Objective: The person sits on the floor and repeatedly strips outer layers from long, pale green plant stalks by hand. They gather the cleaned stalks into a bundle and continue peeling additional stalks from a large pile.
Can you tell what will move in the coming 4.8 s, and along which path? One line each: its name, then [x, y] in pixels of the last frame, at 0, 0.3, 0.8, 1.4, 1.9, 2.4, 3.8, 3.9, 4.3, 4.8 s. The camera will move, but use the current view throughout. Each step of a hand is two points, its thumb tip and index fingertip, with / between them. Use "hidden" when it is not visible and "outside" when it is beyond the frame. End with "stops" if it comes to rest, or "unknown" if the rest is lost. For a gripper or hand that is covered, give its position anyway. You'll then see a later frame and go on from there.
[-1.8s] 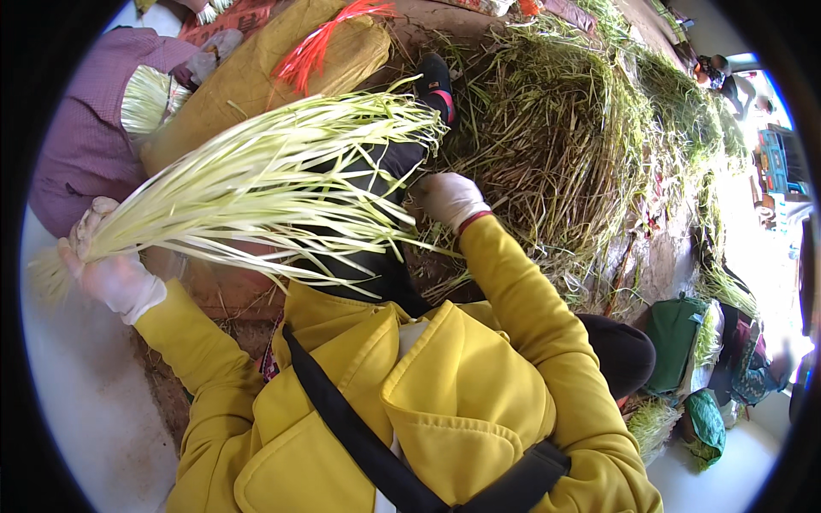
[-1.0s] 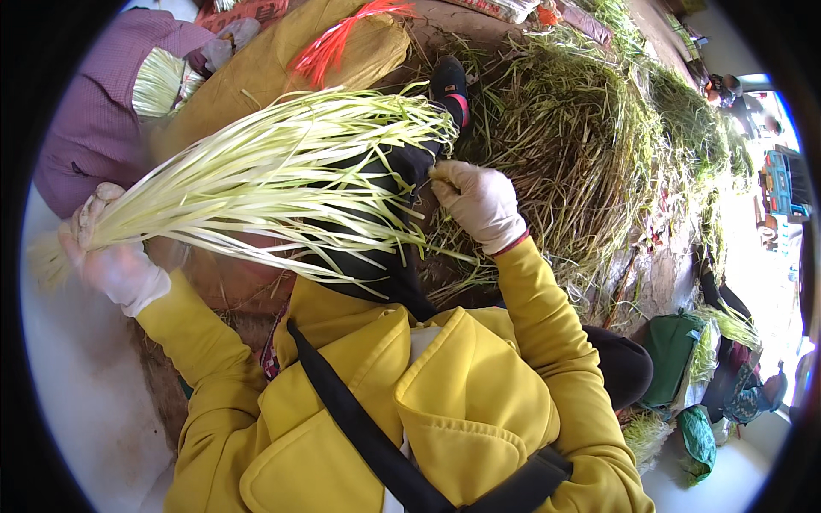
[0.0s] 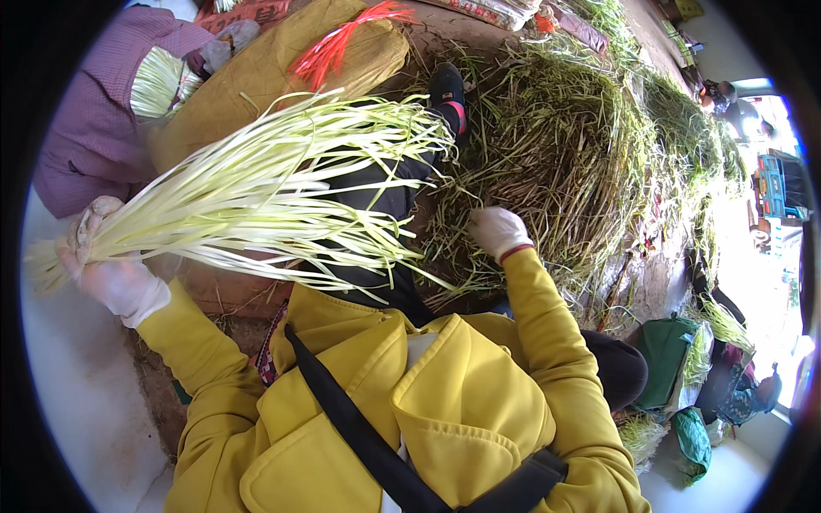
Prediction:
bundle of pale green stalks: [233, 196] [242, 194] [241, 195] [230, 196] [235, 205] [235, 201] [244, 213] [242, 212] stops
left hand: [67, 241]/[84, 241] [61, 238]/[79, 244] [57, 246]/[75, 244] [58, 266]/[74, 245] [50, 314]/[68, 294] [49, 275]/[68, 278] [56, 273]/[79, 258] [53, 273]/[77, 255] [55, 282]/[78, 256] [57, 285]/[74, 259]
right hand: [469, 222]/[475, 223] [415, 197]/[406, 159] [463, 220]/[468, 205] [447, 226]/[444, 221] [425, 265]/[431, 264] [399, 192]/[404, 164] [460, 189]/[455, 172] [415, 192]/[405, 176] [381, 223]/[380, 162] [382, 219]/[359, 187]

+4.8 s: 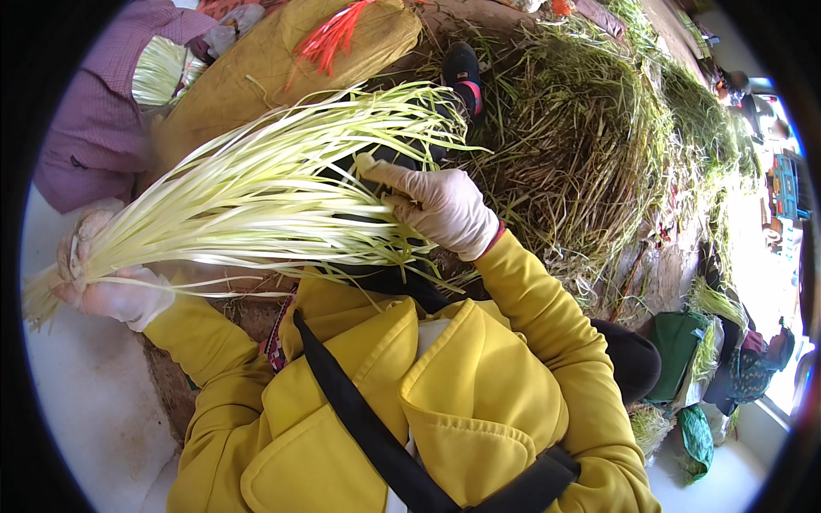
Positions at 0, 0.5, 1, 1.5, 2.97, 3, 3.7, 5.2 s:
bundle of pale green stalks: [244, 200] [244, 198] [251, 194] [246, 199] [244, 180] [244, 180] [235, 196] [238, 206]
left hand: [59, 284]/[75, 256] [62, 284]/[76, 253] [59, 272]/[80, 257] [61, 283]/[73, 262] [54, 253]/[71, 248] [54, 253]/[71, 248] [49, 278]/[68, 275] [55, 300]/[73, 282]
right hand: [395, 202]/[371, 168] [399, 176]/[394, 165] [418, 164]/[419, 167] [384, 186]/[357, 156] [430, 170]/[422, 159] [429, 168]/[425, 161] [418, 246]/[418, 233] [392, 158]/[395, 142]

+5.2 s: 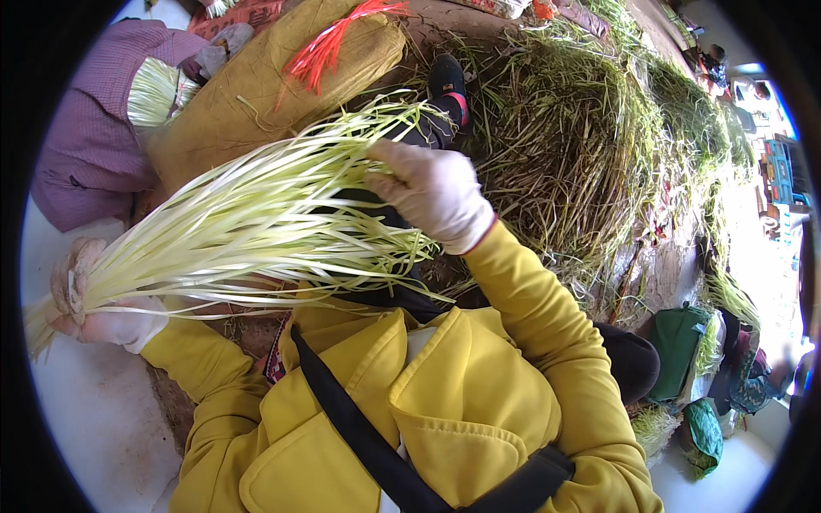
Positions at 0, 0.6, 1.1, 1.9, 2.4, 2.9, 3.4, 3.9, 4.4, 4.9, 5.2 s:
left hand: [60, 316]/[77, 299] [56, 316]/[76, 300] [57, 320]/[74, 297] [73, 296]/[74, 280] [60, 311]/[72, 295] [55, 316]/[69, 301] [60, 306]/[66, 291] [54, 331]/[66, 319] [59, 323]/[70, 304] [58, 318]/[64, 300] [59, 310]/[64, 290]
right hand: [377, 175]/[379, 159] [417, 180]/[413, 159] [484, 185]/[485, 180] [439, 202]/[441, 198] [441, 197]/[444, 194] [416, 206]/[418, 204] [419, 251]/[415, 234] [457, 195]/[464, 191] [455, 179]/[462, 181] [367, 190]/[368, 165] [419, 157]/[414, 165]

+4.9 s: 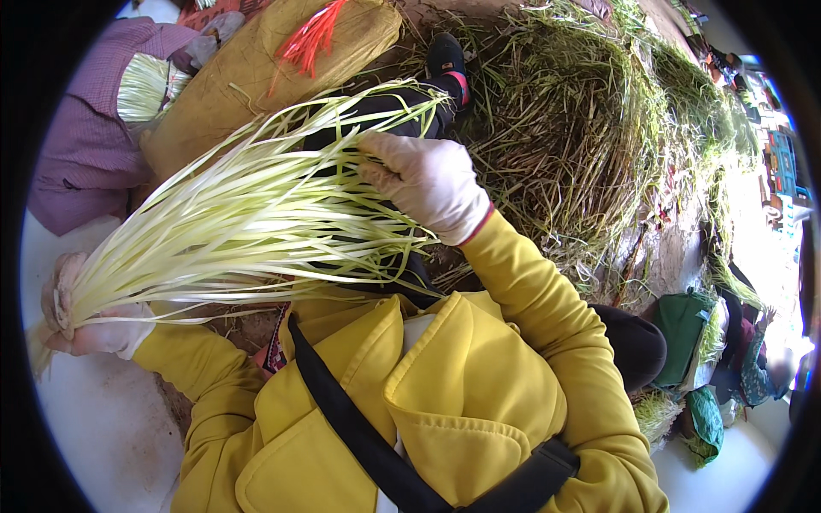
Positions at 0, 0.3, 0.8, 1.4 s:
left hand: [55, 326]/[60, 306] [56, 317]/[60, 296] [56, 310]/[57, 286] [52, 293]/[49, 269]
right hand: [363, 172]/[364, 146] [418, 136]/[413, 144] [374, 162]/[382, 161] [471, 172]/[468, 150]

